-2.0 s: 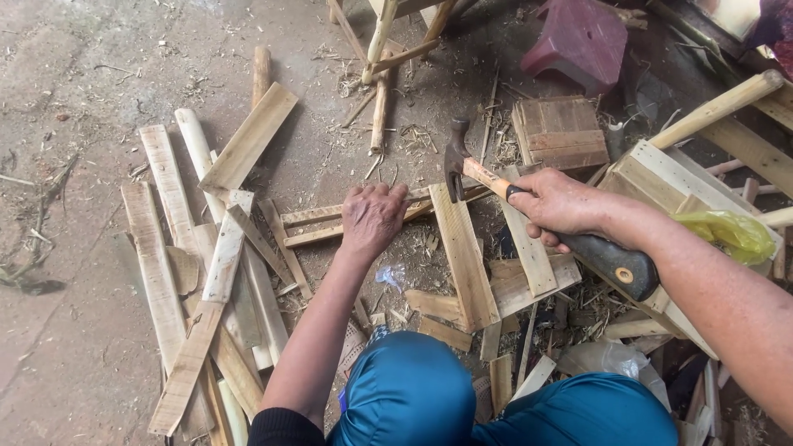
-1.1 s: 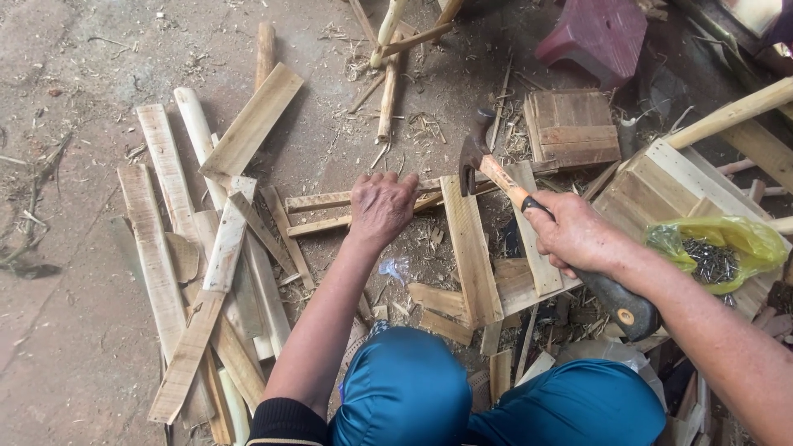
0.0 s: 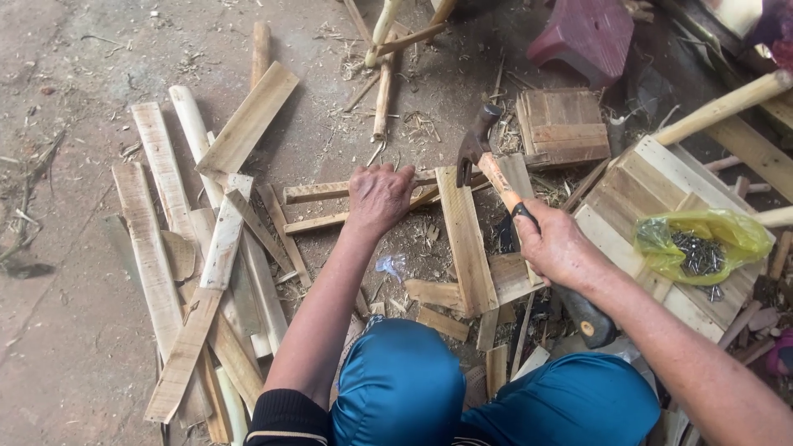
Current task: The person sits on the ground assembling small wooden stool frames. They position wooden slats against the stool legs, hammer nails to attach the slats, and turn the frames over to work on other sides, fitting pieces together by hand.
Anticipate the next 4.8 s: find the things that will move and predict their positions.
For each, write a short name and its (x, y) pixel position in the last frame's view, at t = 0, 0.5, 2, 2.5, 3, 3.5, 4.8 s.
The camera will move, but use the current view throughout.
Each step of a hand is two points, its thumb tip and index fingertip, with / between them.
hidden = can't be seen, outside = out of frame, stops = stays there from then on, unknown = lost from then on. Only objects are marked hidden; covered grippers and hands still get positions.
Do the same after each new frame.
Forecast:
claw hammer: (517, 208) (508, 216) (506, 262) (503, 257) (494, 194) (491, 179) (548, 353)
left hand: (409, 184)/(406, 177) (405, 181)/(402, 174) (435, 210)/(433, 212) (304, 283)/(303, 263) (400, 183)/(392, 174) (399, 181)/(392, 177) (400, 182)/(408, 151)
right hand: (521, 218)/(515, 231) (512, 229)/(502, 225) (511, 287)/(496, 271) (506, 283)/(492, 268) (498, 203)/(483, 197) (495, 186)/(487, 176) (553, 381)/(539, 357)

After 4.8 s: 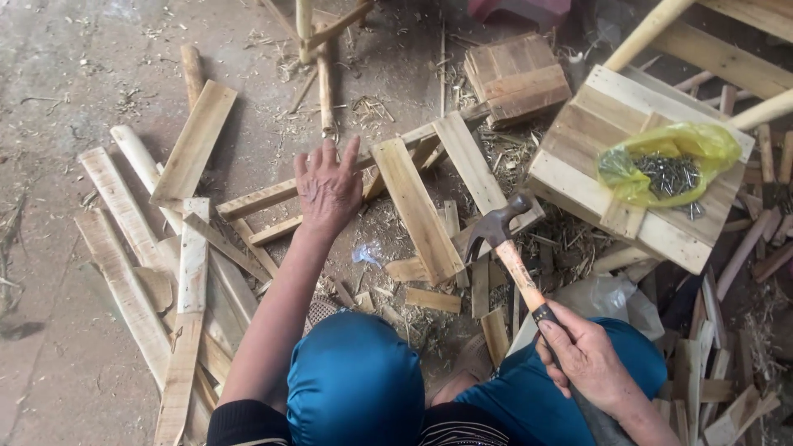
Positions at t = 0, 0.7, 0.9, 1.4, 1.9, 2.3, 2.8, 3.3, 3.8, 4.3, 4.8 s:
claw hammer: (535, 301) (528, 295) (527, 296) (532, 307) (529, 323) (517, 334) (490, 335) (477, 344) (495, 358) (456, 334) (445, 317)
small metal nail: hidden hidden hidden hidden hidden hidden hidden hidden hidden (404, 277) (344, 264)
left hand: (353, 166)/(352, 132) (397, 178)/(362, 147) (392, 180)/(362, 153) (401, 181)/(366, 163) (363, 159)/(356, 153) (363, 156)/(356, 149) (353, 157)/(349, 149) (353, 168)/(345, 151) (402, 234)/(405, 217) (407, 274)/(413, 272) (332, 264)/(332, 260)
right hand: (543, 327)/(528, 307) (534, 312)/(520, 308) (540, 308)/(524, 289) (541, 320)/(538, 331) (532, 344)/(529, 345) (520, 361)/(510, 344) (486, 357)/(475, 341) (466, 356)/(462, 367) (481, 375)/(476, 379) (445, 357)/(435, 340) (438, 341)/(430, 346)

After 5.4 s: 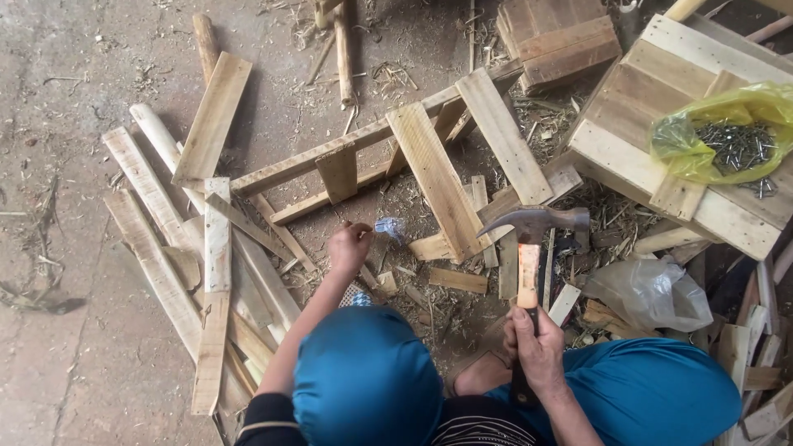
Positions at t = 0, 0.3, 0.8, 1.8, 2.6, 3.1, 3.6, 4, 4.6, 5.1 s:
claw hammer: (527, 297) (534, 308) (531, 316) (534, 310) (536, 290) (544, 283) (544, 282) (562, 279) (551, 294) (557, 283)
left hand: (369, 236)/(370, 232) (373, 234)/(375, 232) (375, 226)/(374, 230) (442, 167)/(441, 140) (442, 167)/(440, 134) (443, 170)/(441, 134) (442, 168)/(440, 133) (444, 167)/(443, 132) stops
right hand: (515, 314)/(505, 320) (522, 326)/(513, 332) (523, 336)/(518, 341) (543, 336)/(550, 329) (539, 311)/(552, 299) (546, 306)/(556, 298) (546, 306)/(557, 297) (561, 305)/(570, 296) (559, 321)/(571, 331) (564, 308)/(576, 313)

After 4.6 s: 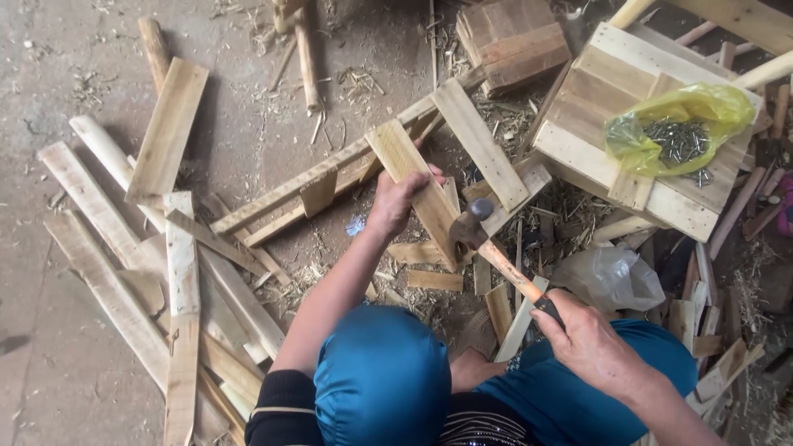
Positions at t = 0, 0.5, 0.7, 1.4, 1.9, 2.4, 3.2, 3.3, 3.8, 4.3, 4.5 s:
claw hammer: (530, 292) (535, 281) (536, 278) (528, 268) (533, 282) (539, 268) (540, 292) (541, 296) (537, 304) (523, 301) (516, 306)
left hand: (425, 177)/(418, 143) (423, 173)/(419, 137) (423, 173)/(419, 136) (424, 176)/(419, 137) (423, 171)/(418, 137) (426, 177)/(416, 134) (426, 178)/(420, 134) (426, 177)/(418, 135) (426, 175)/(415, 130) (415, 168)/(417, 152) (411, 168)/(411, 147)
right hand: (540, 317)/(551, 326) (544, 305)/(554, 308) (548, 302)/(560, 309) (546, 287)/(560, 291) (543, 308)/(556, 311) (552, 287)/(562, 291) (553, 315)/(564, 323) (550, 315)/(559, 321) (543, 327)/(555, 329) (525, 323)/(534, 325) (511, 333)/(512, 323)

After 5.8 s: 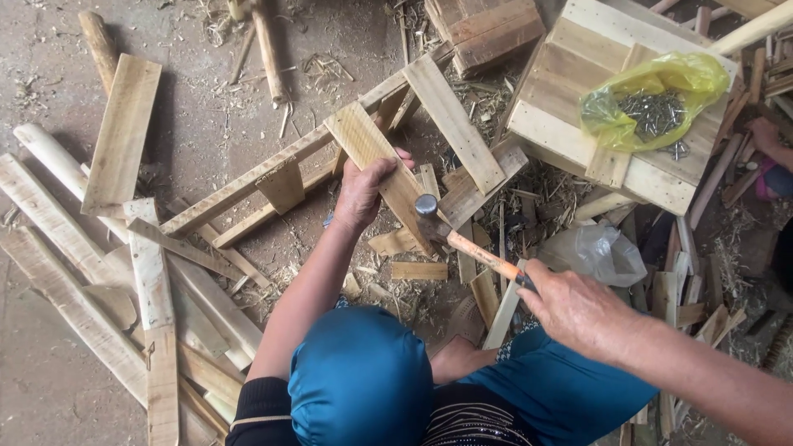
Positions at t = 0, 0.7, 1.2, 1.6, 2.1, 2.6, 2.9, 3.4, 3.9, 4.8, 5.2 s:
claw hammer: (508, 270) (491, 291) (481, 302) (492, 308) (509, 318) (517, 325) (517, 325) (497, 322) (541, 304) (470, 277) (470, 270)
left hand: (389, 166)/(377, 120) (384, 159)/(384, 136) (371, 190)/(346, 176) (425, 246)/(434, 239) (435, 246)/(433, 250) (437, 246)/(433, 248) (424, 265)/(436, 250) (406, 248)/(410, 246) (403, 240)/(407, 239) (405, 236)/(409, 232) (407, 236)/(412, 232)
right hand: (528, 290)/(535, 291) (496, 315)/(503, 311) (470, 321)/(472, 310) (474, 325)/(472, 327) (488, 332)/(487, 346) (505, 333)/(497, 351) (505, 333)/(494, 346) (480, 326)/(472, 339) (524, 303)/(511, 314) (452, 280)/(474, 260) (409, 267)/(410, 265)

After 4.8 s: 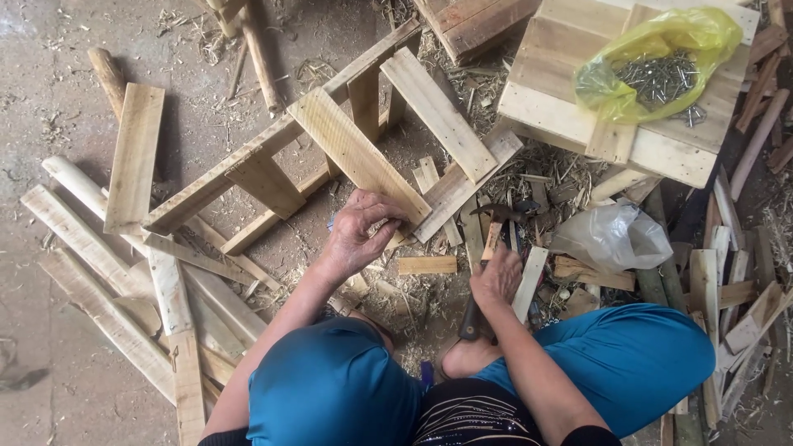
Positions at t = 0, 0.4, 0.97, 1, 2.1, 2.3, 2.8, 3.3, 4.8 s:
left hand: (401, 223)/(405, 218) (402, 222)/(406, 217) (400, 219)/(404, 217) (399, 219)/(404, 217) (399, 216)/(403, 213) (397, 216)/(403, 212) (398, 216)/(405, 213) (396, 209)/(409, 206) (258, 156)/(253, 149)
right hand: (477, 265)/(499, 243) (434, 255)/(435, 254) (435, 257)/(438, 259) (435, 257)/(438, 259) (411, 269)/(412, 269) (362, 275)/(366, 278) (389, 254)/(384, 251) (444, 205)/(475, 200) (442, 217)/(457, 189)

